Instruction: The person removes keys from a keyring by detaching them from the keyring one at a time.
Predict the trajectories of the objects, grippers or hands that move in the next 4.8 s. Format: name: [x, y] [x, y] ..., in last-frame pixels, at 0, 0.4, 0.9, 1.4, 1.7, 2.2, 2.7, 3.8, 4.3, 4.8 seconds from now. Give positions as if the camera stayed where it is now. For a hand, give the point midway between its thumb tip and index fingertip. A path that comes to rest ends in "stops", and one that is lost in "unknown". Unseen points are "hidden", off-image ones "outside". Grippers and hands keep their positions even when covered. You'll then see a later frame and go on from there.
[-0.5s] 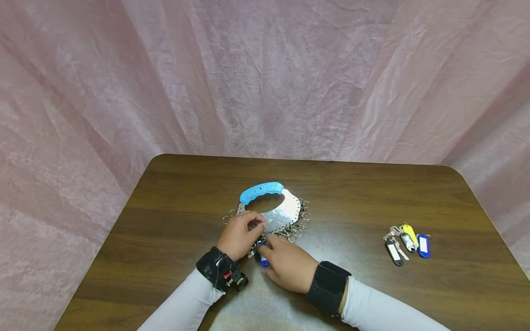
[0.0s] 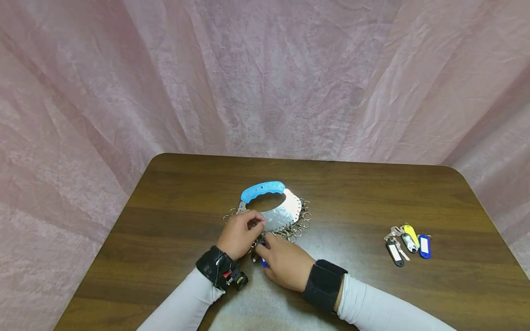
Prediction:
key with blue tag: [263, 255] [261, 249] [262, 252] [263, 251] [268, 251] [272, 247] [273, 244] [275, 243] [272, 238] [275, 237]
right hand: [258, 259] [257, 253] [262, 249] [269, 248] [273, 247] [276, 246] [275, 243] [270, 241] [266, 234] [267, 232]

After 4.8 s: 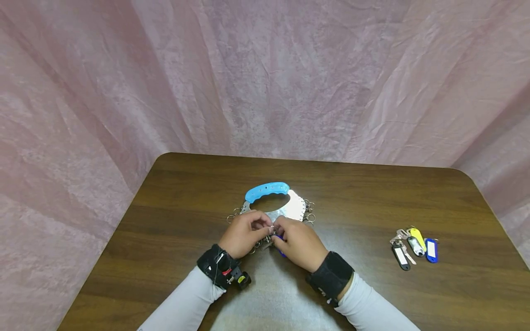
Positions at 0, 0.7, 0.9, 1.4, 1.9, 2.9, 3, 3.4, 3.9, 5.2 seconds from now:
key with blue tag: [279, 238] [283, 234] [284, 235] [286, 232] [286, 232] [284, 232] [284, 233] [283, 236] [286, 230] [287, 227]

